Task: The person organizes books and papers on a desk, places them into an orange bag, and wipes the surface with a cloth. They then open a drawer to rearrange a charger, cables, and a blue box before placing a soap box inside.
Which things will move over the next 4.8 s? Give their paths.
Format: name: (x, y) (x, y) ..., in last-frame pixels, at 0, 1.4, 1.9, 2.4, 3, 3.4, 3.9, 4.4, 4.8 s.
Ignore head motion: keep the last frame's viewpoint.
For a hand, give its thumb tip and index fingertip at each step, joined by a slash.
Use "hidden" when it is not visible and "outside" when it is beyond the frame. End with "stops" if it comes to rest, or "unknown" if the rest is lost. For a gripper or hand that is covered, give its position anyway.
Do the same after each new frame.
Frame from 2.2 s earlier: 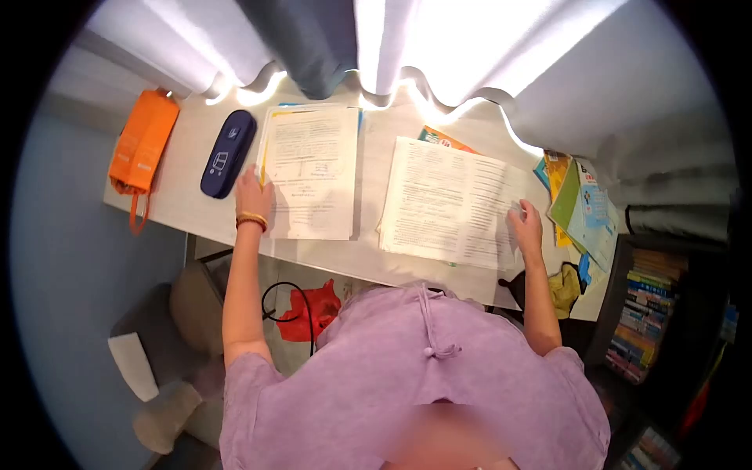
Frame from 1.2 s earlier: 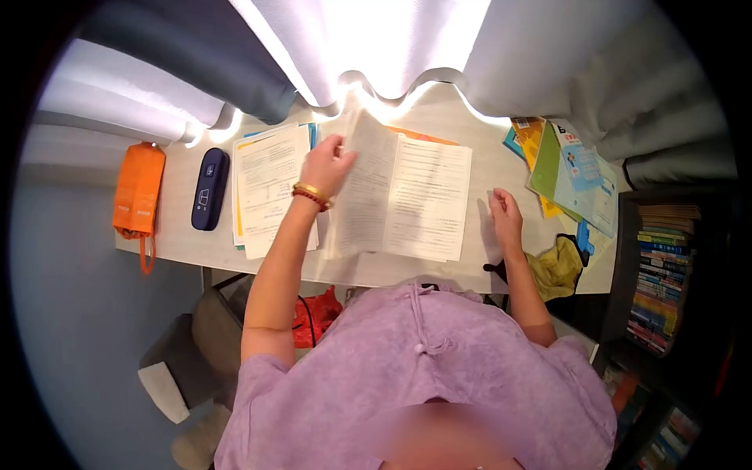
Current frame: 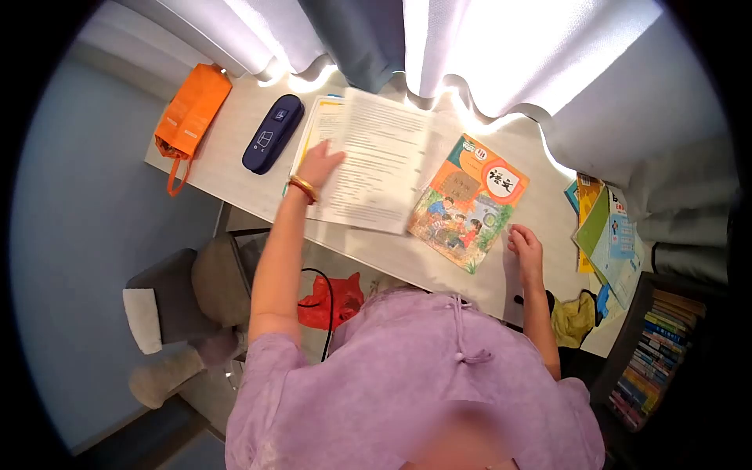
orange illustrated Chinese textbook: (469, 202) (371, 159) (344, 157) (340, 128) (362, 147) (359, 130) (379, 151) (376, 145) (376, 145)
stack of worksheets and blue and yellow books: (320, 127) (320, 127) (335, 159) (334, 75) (363, 111) (367, 81) (384, 151) (391, 153) (391, 153)
left hand: (342, 155)/(340, 144) (336, 135)/(338, 126) (312, 126)/(309, 145) (304, 138)/(303, 122) (317, 145)/(318, 129) (315, 125)/(313, 116) (356, 125)/(330, 121) (413, 186)/(413, 177) (433, 205)/(427, 205)
right hand: (514, 232)/(512, 225) (414, 172)/(423, 151) (374, 145)/(383, 148) (361, 125)/(372, 108) (373, 155)/(393, 123) (370, 131)/(392, 117) (453, 167)/(466, 170) (446, 216)/(451, 215) (457, 216)/(459, 210)

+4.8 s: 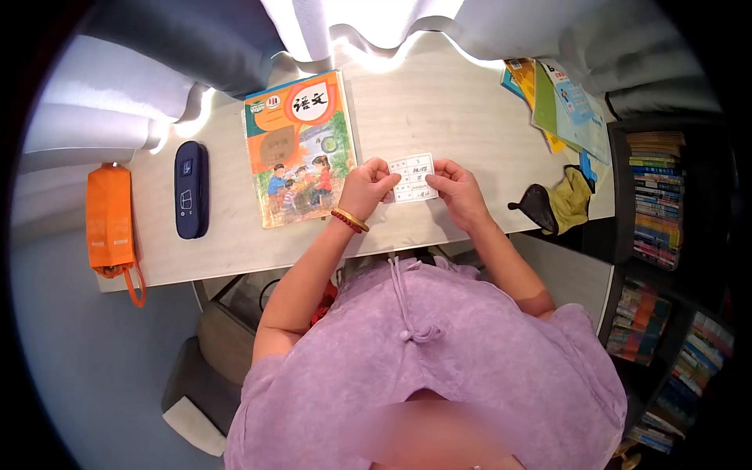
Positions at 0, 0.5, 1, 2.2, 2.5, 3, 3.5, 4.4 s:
small white label card: (412, 179) (482, 185) hidden hidden hidden hidden hidden hidden
blue and white phonics book: (568, 92) (568, 92) (568, 92) (451, 119) (459, 122) (473, 119) (486, 120) (525, 111)
pale blue patterned booklet: (583, 127) (583, 127) (573, 126) (493, 138) (493, 138) (493, 138) (493, 138) (478, 145)
blue plastic clip: (586, 167) (586, 167) (586, 167) (586, 167) (586, 167) (557, 164) (603, 168) (622, 170)
olive green notebook: (544, 101) (544, 101) (544, 103) (433, 189) stops
orange Spark English workbook: (518, 69) (518, 69) (520, 72) (440, 66) stops
left hand: (398, 177)/(391, 179) (441, 156)/(439, 158) (542, 101)/(538, 108) (418, 161)/(403, 156) (422, 146)/(418, 151) (416, 145)/(416, 142) (412, 147)/(411, 137) (482, 159)/(479, 146)
right hand: (428, 174)/(425, 167) (486, 181)/(488, 177) (600, 128)/(607, 123) (460, 166)/(460, 151) (525, 160)/(527, 149) (572, 151)/(577, 145) (603, 152)/(609, 150) (540, 148)/(532, 146)

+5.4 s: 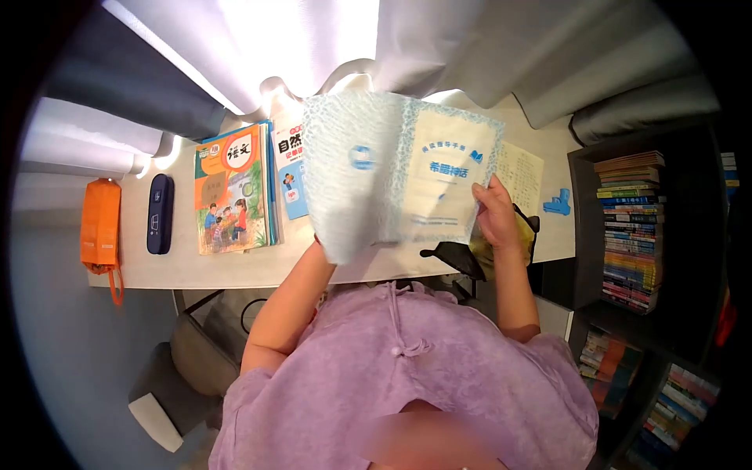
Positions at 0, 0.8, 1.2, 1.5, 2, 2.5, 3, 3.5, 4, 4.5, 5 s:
pale blue patterned booklet: (402, 174) (440, 181) (445, 184) (430, 190) (400, 209) (418, 171) (397, 162) (411, 168) (407, 170) (412, 173) (434, 174)
left hand: (392, 202)/(401, 172) (401, 167)/(407, 154) (391, 176)/(389, 175) (388, 180)/(383, 181) (368, 170)/(381, 176) (363, 165)/(365, 154) (441, 219)/(426, 176) (352, 159)/(351, 161) (434, 213)/(434, 200) (412, 188)/(402, 166) (391, 174)/(395, 172)
right hand: (479, 185)/(469, 165) (469, 187)/(458, 170) (473, 189)/(466, 173) (511, 176)/(490, 146) (452, 162)/(435, 160) (468, 146)/(457, 142) (465, 147)/(453, 142) (488, 154)/(483, 157) (471, 174)/(449, 170) (468, 185)/(457, 172) (454, 179)/(441, 165)

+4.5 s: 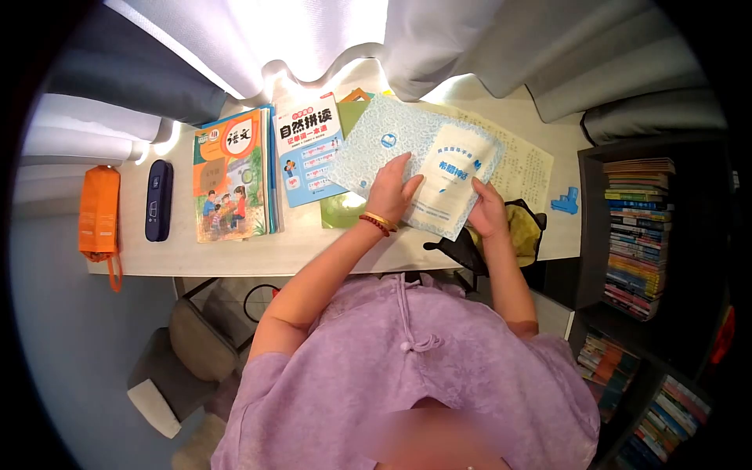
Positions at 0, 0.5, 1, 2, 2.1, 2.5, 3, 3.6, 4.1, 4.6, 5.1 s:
blue and white phonics book: (310, 150) (310, 150) (310, 150) (351, 105) hidden hidden hidden (216, 83) hidden hidden hidden
pale blue patterned booklet: (417, 162) (439, 165) (324, 161) (354, 160) (357, 160) (360, 160) (377, 166) (239, 153) (219, 180) stops
olive green notebook: (344, 207) (344, 207) (344, 207) (344, 207) (344, 207) (344, 207) (423, 220) (284, 211) (246, 207) stops
handwritten lined notebook: (401, 118) (401, 118) (401, 118) (439, 137) (435, 142) (438, 146) (444, 150) (482, 157) (409, 200) (498, 164) (493, 159)
yellow workbook: hidden hidden (390, 96) (390, 96) (390, 96) (390, 96) (390, 96) (390, 96) (390, 96) (382, 168) (397, 169)
yellow workbook: hidden hidden hidden hidden hidden hidden hidden (417, 140) (417, 140) (417, 140) (358, 182)
left hand: (418, 180)/(408, 156) (396, 165)/(401, 163) (296, 167)/(287, 163) (330, 159)/(316, 156) (332, 161)/(316, 156) (334, 164)/(318, 157) (363, 164)/(359, 156) (213, 168)/(208, 149) (201, 189)/(180, 180) (342, 178)/(330, 165) (360, 178)/(342, 166)
right hand: (476, 179)/(465, 164) (462, 172)/(449, 156) (353, 171)/(355, 157) (431, 171)/(442, 150) (449, 169)/(459, 152) (459, 165)/(462, 151) (462, 165)/(467, 159) (509, 176)/(507, 162) (454, 197)/(448, 180) (530, 170)/(536, 153) (427, 181)/(437, 165)

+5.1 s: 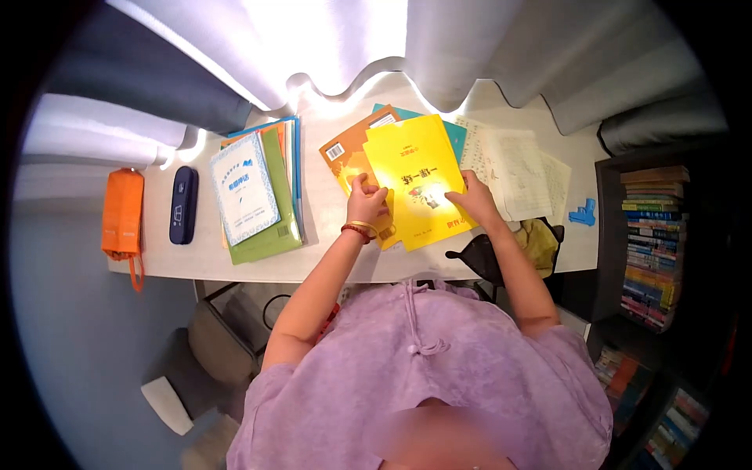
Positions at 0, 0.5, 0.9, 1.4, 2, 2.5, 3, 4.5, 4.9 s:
yellow workbook: (421, 181) (378, 184) (278, 193) (240, 216) (216, 226) (259, 215) (354, 207) (243, 195) (203, 215)
yellow workbook: (383, 194) (369, 194) (279, 196) (243, 217) (222, 226) (262, 218) (348, 211) (248, 198) hidden
orange Spark English workbook: (351, 157) (351, 157) (388, 177) (371, 173) (334, 155) (405, 203) (428, 209) (297, 192) (284, 187)
teal storybook: (451, 134) (451, 134) (451, 134) (451, 134) (451, 134) (451, 134) (451, 134) (412, 128) (362, 150)
left hand: (385, 190)/(367, 177) (397, 190)/(390, 166) (262, 200)/(263, 191) (228, 229)/(228, 215) (202, 250)/(198, 231) (233, 225)/(236, 204) (330, 206)/(328, 195) (215, 188)/(195, 173) (271, 178)/(289, 162)
right hand: (450, 193)/(459, 177) (428, 178)/(412, 167) (454, 206)/(431, 198) (433, 200)/(416, 195) (388, 135)/(379, 128) (436, 168)/(428, 159) (426, 184)/(421, 170) (427, 151)/(422, 134) (397, 156)/(387, 137)

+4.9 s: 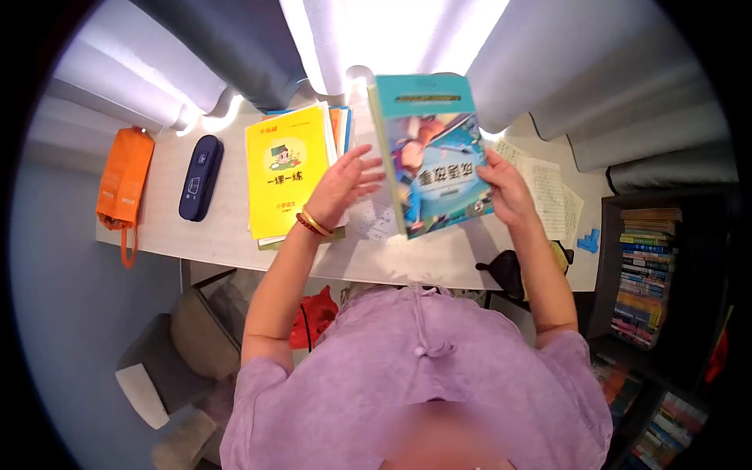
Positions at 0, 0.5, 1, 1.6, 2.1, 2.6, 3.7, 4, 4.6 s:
small white label card: (380, 223) (380, 223) (380, 223) (377, 230) (419, 239) (419, 222) (438, 211) (441, 211) (447, 210)
teal storybook: (432, 153) (326, 219) (277, 179) stops
left hand: (357, 158)/(366, 147) (274, 241)/(278, 204) (252, 215)/(261, 231) (361, 246)/(351, 225) (404, 230)/(406, 236) (412, 225)/(413, 227) (421, 221)/(428, 223) (425, 222)/(429, 225) (433, 223)/(435, 225)
right hand: (481, 166)/(469, 147) (338, 170)/(308, 167) (369, 187)/(372, 177) (392, 241)/(396, 236) (445, 225)/(442, 221) (453, 219)/(444, 215) (469, 211)/(462, 214) (472, 210)/(464, 212) (478, 210)/(470, 212)

